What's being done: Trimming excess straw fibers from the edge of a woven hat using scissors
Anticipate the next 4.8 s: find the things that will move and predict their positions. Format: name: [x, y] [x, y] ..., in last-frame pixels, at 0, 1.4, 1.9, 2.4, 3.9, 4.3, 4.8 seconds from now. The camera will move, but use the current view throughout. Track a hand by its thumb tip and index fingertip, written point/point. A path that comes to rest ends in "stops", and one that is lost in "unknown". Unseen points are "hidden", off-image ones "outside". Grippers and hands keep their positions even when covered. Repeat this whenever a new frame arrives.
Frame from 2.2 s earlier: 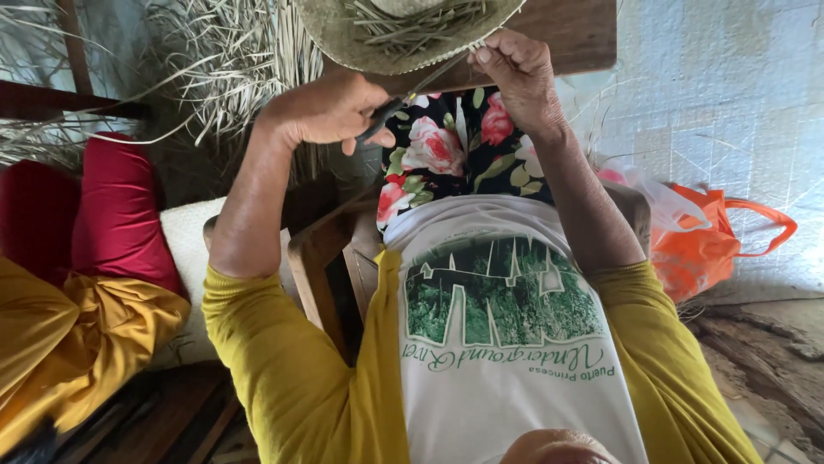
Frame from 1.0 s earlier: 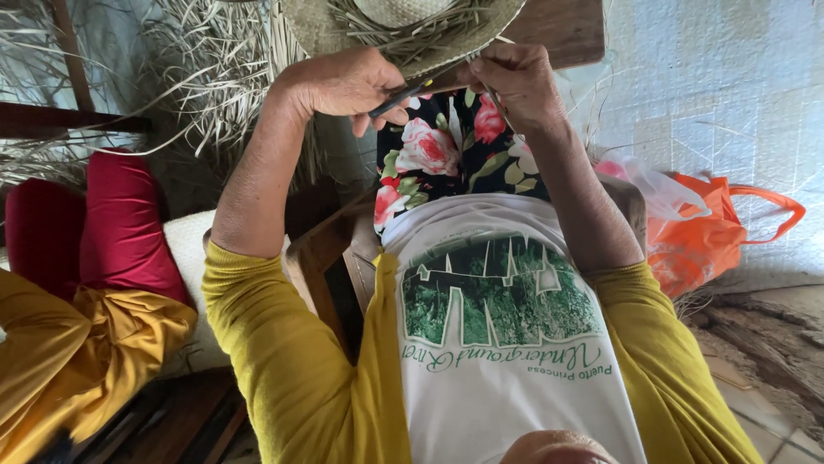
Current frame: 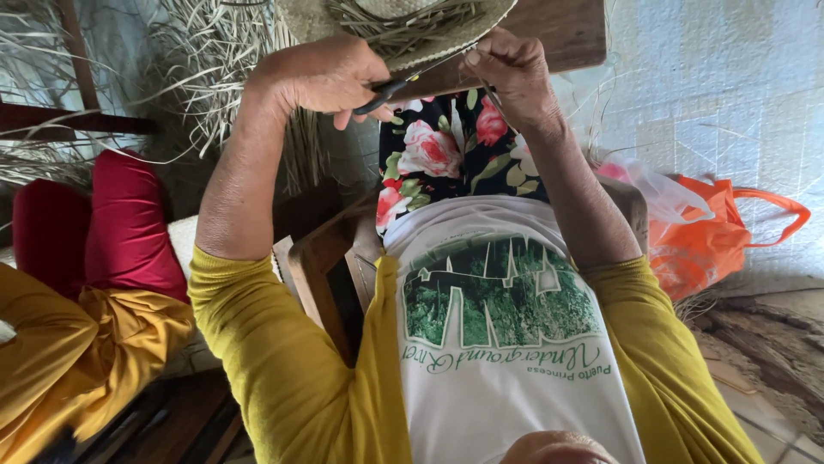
black-handled scissors: [404, 80] [402, 135] [450, 80] [384, 30] [387, 99] [396, 104] [400, 89]
woven straw hat: [399, 21] [393, 43] [405, 41] [390, 25] stops
left hand: [382, 100]/[383, 115] [368, 151]/[393, 140] [444, 83]/[437, 57] [419, 60]/[392, 32] [381, 140]/[384, 123] [391, 144]/[371, 143] [388, 120]/[372, 128]
right hand: [467, 55]/[467, 69] [452, 56]/[437, 53] outside/[554, 16] [464, 54]/[473, 32] [459, 47]/[455, 58] [462, 48]/[455, 60] [458, 49]/[453, 65]

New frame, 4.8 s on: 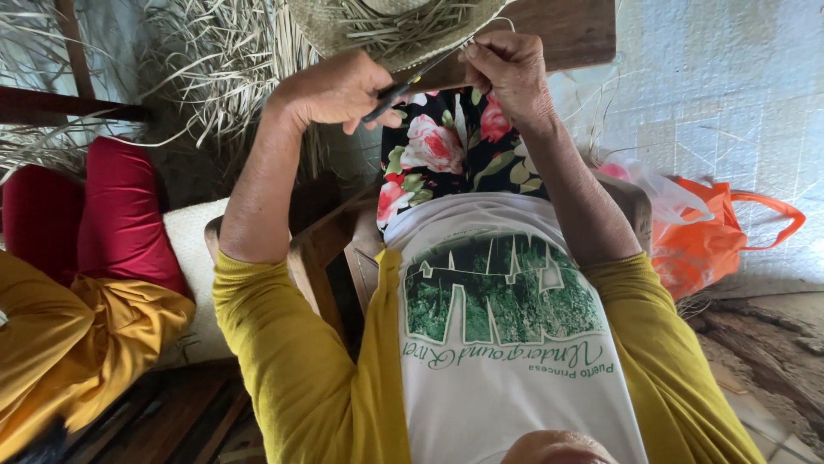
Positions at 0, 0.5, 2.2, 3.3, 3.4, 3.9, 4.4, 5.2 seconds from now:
black-handled scissors: [407, 84] [409, 79] [430, 78] [384, 9] [384, 9] [411, 24] [407, 35] [400, 89]
woven straw hat: [399, 22] [399, 20] [409, 30] [396, 5] [396, 5] [399, 18] [399, 18] [392, 25]
left hand: [394, 114]/[377, 123] [391, 105]/[392, 113] [447, 88]/[426, 60] [424, 42]/[397, 7] [422, 39]/[395, 6] [431, 58]/[406, 25] [418, 81]/[407, 44] [395, 132]/[368, 128]
right hand: [467, 44]/[461, 61] [467, 45]/[462, 63] outside/[605, 22] [467, 39]/[476, 17] [460, 37]/[474, 19] [451, 37]/[453, 61] [464, 49]/[457, 59] [460, 46]/[454, 62]

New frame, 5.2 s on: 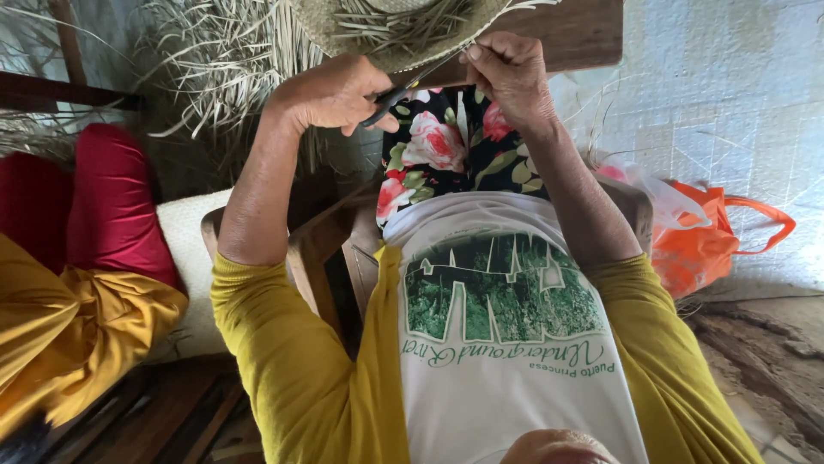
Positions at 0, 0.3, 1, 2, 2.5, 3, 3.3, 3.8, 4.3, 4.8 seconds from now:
black-handled scissors: [406, 88] [407, 79] [417, 84] [443, 61] [418, 17] [402, 3] [401, 5] [413, 8] [419, 17] [436, 18]
left hand: [400, 131]/[372, 126] [396, 114]/[391, 112] [387, 102]/[384, 119] [457, 80]/[437, 50] [448, 53]/[416, 23] [433, 42]/[409, 12] [428, 42]/[409, 8] [436, 46]/[413, 7] [435, 55]/[416, 15] [434, 49]/[426, 1]
right hand: [468, 47]/[461, 62] [470, 47]/[462, 64] [468, 56]/[467, 70] outside/[601, 19] [515, 26]/[507, 33] [467, 41]/[476, 21] [476, 47]/[484, 46] [460, 51]/[472, 41] [456, 44]/[459, 69] [453, 48]/[453, 61]

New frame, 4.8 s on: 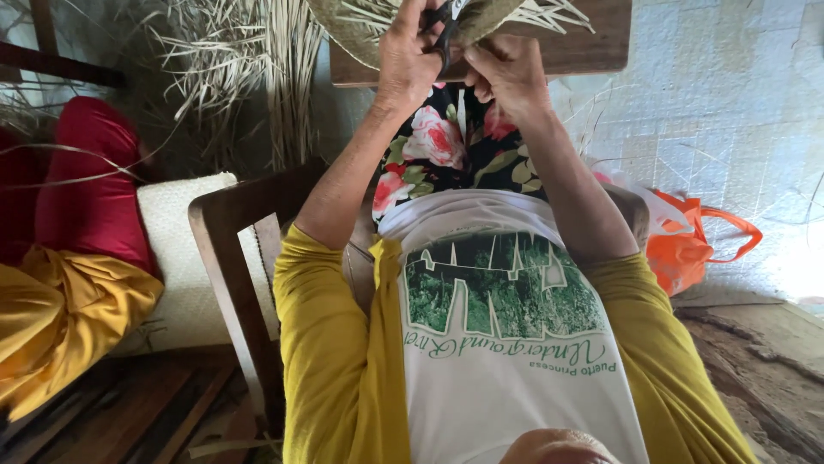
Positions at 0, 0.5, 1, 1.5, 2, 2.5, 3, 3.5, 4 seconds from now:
black-handled scissors: [448, 15] [435, 32] [414, 100] [421, 83] [426, 79] [435, 78] [438, 81] [423, 96] [453, 56]
left hand: [443, 47]/outside [441, 78]/[434, 56] [407, 142]/[393, 139] [413, 120]/[397, 123] [398, 105]/[411, 108] [420, 109]/[418, 112] [419, 99]/[416, 114] [412, 131]/[397, 126] [462, 77]/[443, 35]
right hand: [465, 47]/[463, 60] [487, 47]/[475, 66] [486, 45]/[478, 65] [483, 45]/[474, 64] [477, 47]/[474, 66] [484, 50]/[480, 71] [485, 60]/[482, 77] [512, 22]/[511, 40] outside/[606, 25]

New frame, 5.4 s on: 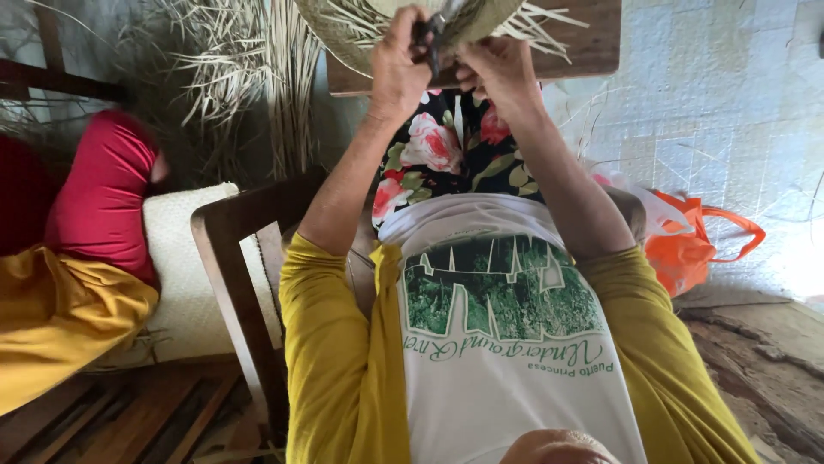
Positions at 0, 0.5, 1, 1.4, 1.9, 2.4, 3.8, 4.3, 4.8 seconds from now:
black-handled scissors: [436, 24] [438, 23] [408, 100] [411, 95] [418, 85] [424, 79] [470, 57] [424, 10] [416, 16]
left hand: [431, 46]/[429, 30] [451, 56]/[431, 25] [401, 143]/[376, 142] [402, 133]/[382, 132] [408, 121]/[400, 120] [415, 110]/[414, 109] [475, 67]/[460, 27] [449, 49]/[421, 15] [437, 53]/[416, 17]
right hand: [458, 49]/[458, 59] [470, 49]/[467, 62] [476, 47]/[472, 58] [478, 48]/[472, 59] [475, 46]/[472, 61] [475, 48]/[473, 64] outside/[614, 31] [486, 42]/[499, 27] [467, 61]/[477, 74]

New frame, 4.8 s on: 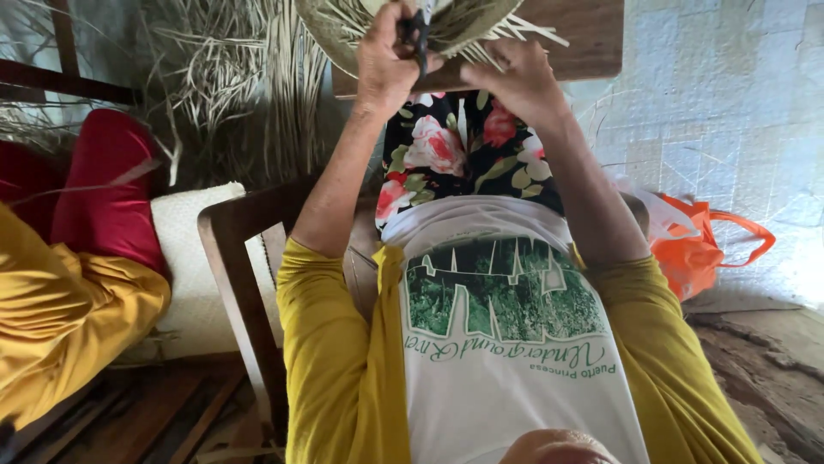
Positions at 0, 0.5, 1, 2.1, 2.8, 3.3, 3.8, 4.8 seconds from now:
black-handled scissors: [420, 22] [441, 34] [418, 99] [416, 100] [420, 93] [427, 90] [433, 89] [418, 130]
woven straw hat: [407, 22] [425, 29] [422, 36] [419, 32] [421, 29] [421, 27] [425, 26] outside
left hand: [440, 59]/[419, 23] [456, 69]/[438, 34] [411, 129]/[416, 116] [407, 132]/[391, 135] [402, 117]/[407, 122] [411, 117]/[414, 121] [420, 120]/[415, 124] [414, 161]/[404, 153]
right hand: [469, 66]/[479, 79] [481, 64]/[479, 80] [484, 64]/[478, 78] [483, 58]/[477, 72] [479, 59]/[475, 72] [478, 60]/[475, 75] [481, 61]/[478, 73] [460, 27]/outside

